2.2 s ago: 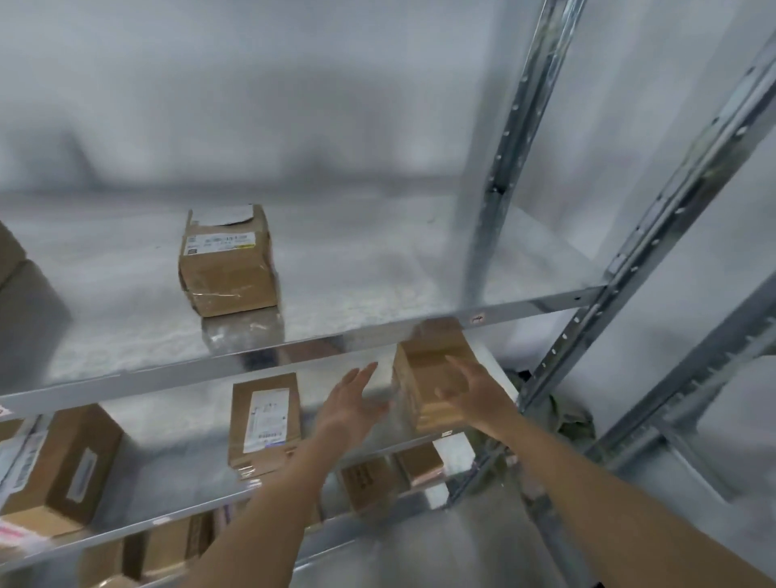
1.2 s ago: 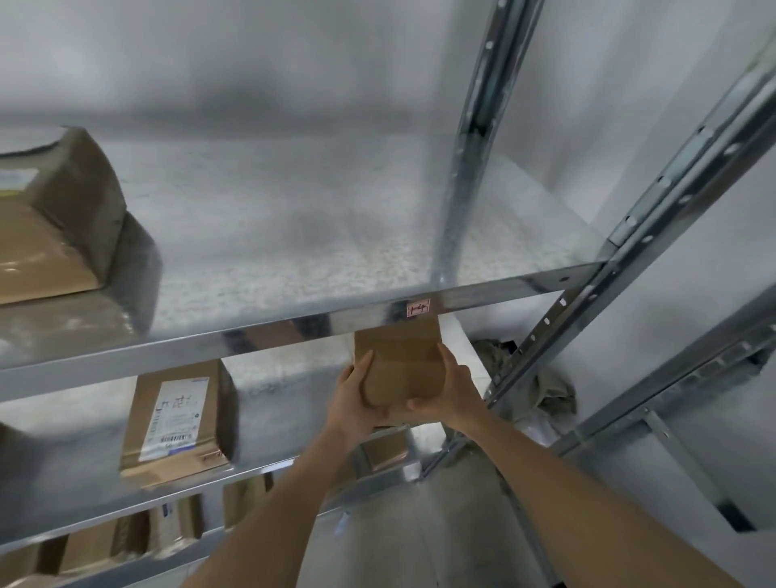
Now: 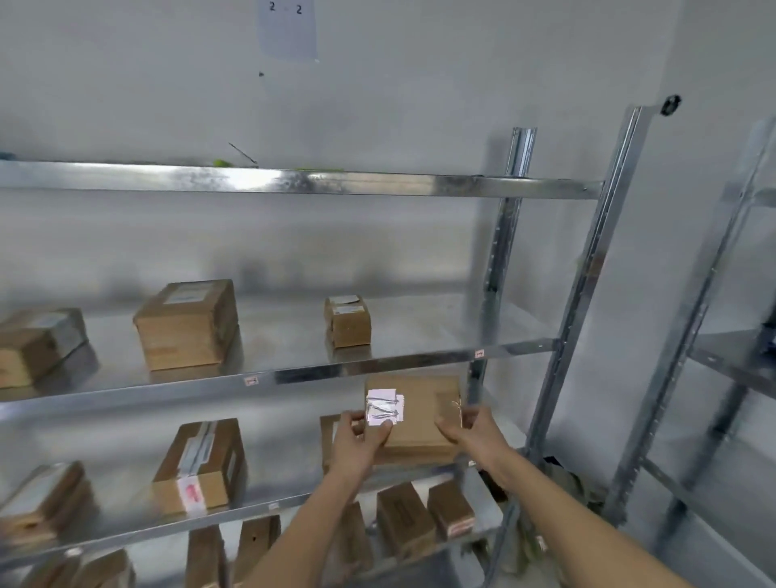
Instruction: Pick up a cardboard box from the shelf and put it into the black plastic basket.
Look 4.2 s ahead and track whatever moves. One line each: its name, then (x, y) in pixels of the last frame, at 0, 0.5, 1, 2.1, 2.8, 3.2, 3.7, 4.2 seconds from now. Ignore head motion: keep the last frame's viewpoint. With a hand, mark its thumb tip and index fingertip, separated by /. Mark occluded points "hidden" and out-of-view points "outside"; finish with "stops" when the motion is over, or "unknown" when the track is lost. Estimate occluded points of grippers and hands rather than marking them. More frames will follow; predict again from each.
wide cardboard box with green note: (413, 418) (337, 537) outside outside outside outside outside outside
left hand: (391, 422)/(370, 415) (310, 556)/(273, 487) outside unknown
right hand: (435, 421)/(458, 411) (361, 543)/(399, 473) outside/(62, 553) outside outside outside outside outside

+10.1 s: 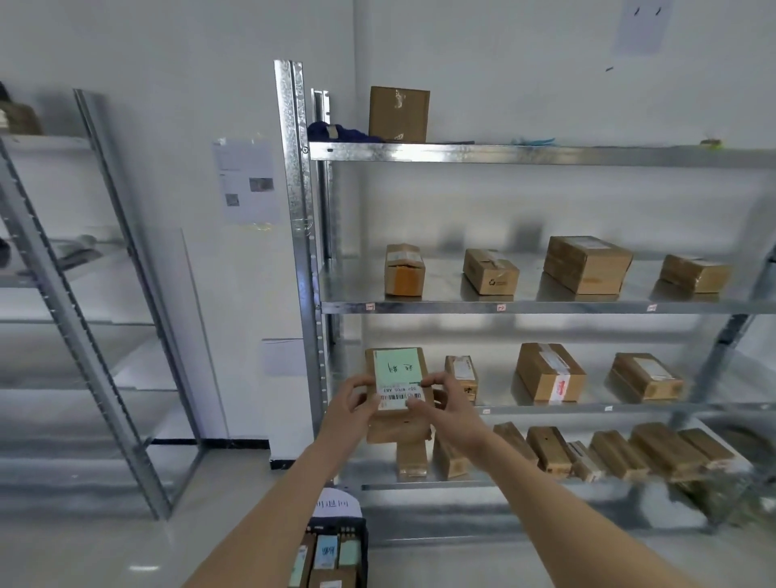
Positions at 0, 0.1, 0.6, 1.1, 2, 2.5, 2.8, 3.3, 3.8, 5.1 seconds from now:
small cardboard box with round blue logo: (398, 392) (396, 394) (350, 405) (292, 422) (310, 584) outside outside outside outside hidden
left hand: (380, 396)/(378, 380) (377, 408)/(372, 379) (338, 430)/(323, 396) (280, 453)/(278, 425) (281, 565)/(279, 565) outside outside outside outside (397, 411)/(390, 392)
right hand: (408, 403)/(421, 387) (407, 416)/(417, 380) (357, 442)/(371, 380) (284, 465)/(318, 394) outside/(312, 566) outside outside outside outside (439, 428)/(436, 400)

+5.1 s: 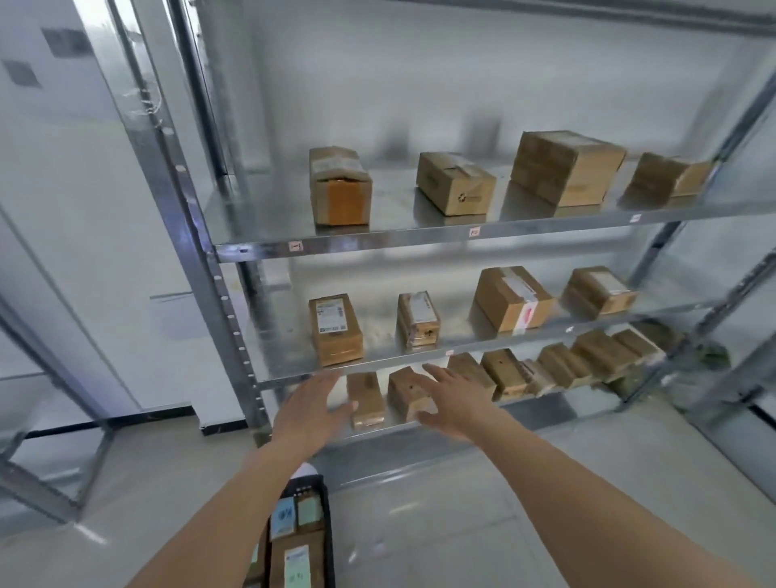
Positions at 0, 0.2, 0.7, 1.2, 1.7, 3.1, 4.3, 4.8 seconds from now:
small cardboard box with white shipping label: (366, 399) (366, 399) (366, 399) (366, 399) (367, 393) (381, 407) (373, 397) (365, 399)
left hand: (357, 399)/(343, 368) (375, 400)/(358, 371) (380, 412)/(366, 397) (369, 415)/(353, 401) (369, 411)/(353, 395) (370, 411)/(352, 403) (376, 423)/(359, 399) (364, 421)/(350, 399)
right hand: (418, 411)/(408, 370) (434, 411)/(426, 372) (414, 413)/(409, 391) (381, 417)/(380, 400) (373, 412)/(375, 391) (387, 411)/(390, 393) (387, 423)/(380, 396) (376, 416)/(371, 392)

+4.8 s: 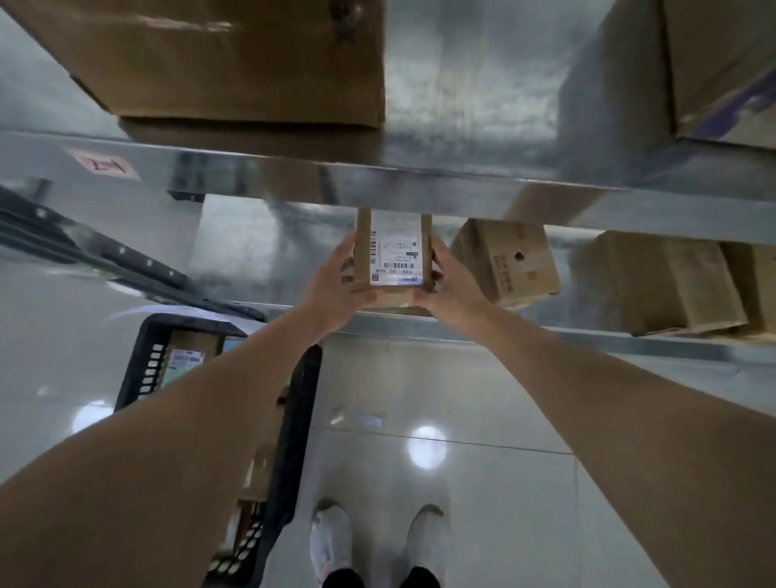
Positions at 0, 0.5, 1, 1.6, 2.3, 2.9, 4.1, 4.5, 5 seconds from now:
narrow cardboard box with green note: (509, 262) (509, 262) (522, 264) (539, 270) (762, 560) hidden hidden hidden hidden
left hand: (378, 301)/(361, 239) (384, 281)/(350, 227) (502, 288)/(471, 238) (529, 302)/(508, 241) (673, 519)/(650, 466) unknown
right hand: (410, 300)/(415, 237) (409, 284)/(415, 246) (535, 289)/(542, 248) (528, 310)/(548, 246) (652, 534)/(666, 437) unknown

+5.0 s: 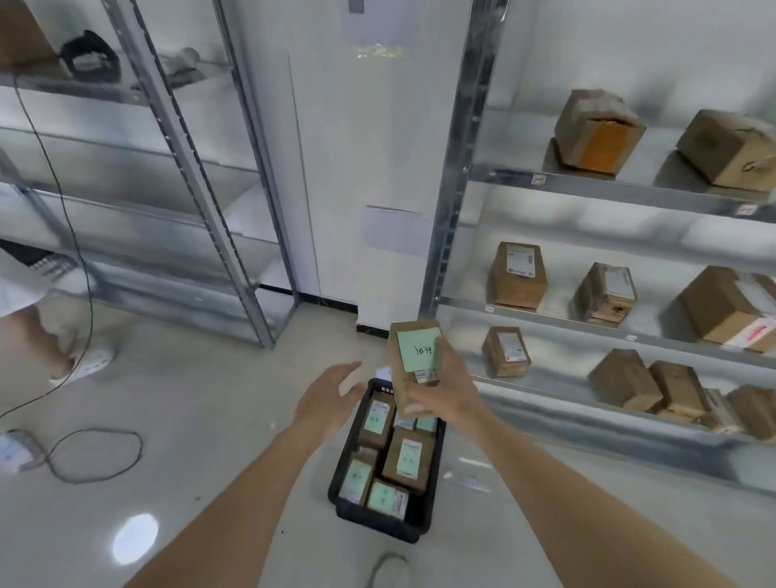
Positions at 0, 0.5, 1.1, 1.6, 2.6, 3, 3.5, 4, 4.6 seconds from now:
narrow cardboard box with green note: (418, 364) (390, 387) (379, 403) (378, 397) (382, 410) stops
left hand: (363, 380)/(360, 360) (368, 385)/(367, 374) (361, 417)/(363, 406) (344, 421)/(345, 410) (417, 336)/(416, 314) (508, 323)/(509, 288) outside/(775, 258) outside (772, 373)/(737, 345)
right hand: (394, 393)/(428, 339) (374, 392)/(406, 369) (364, 409)/(389, 395) (361, 405)/(386, 387) (444, 343)/(465, 320) (539, 347)/(574, 311) outside outside outside

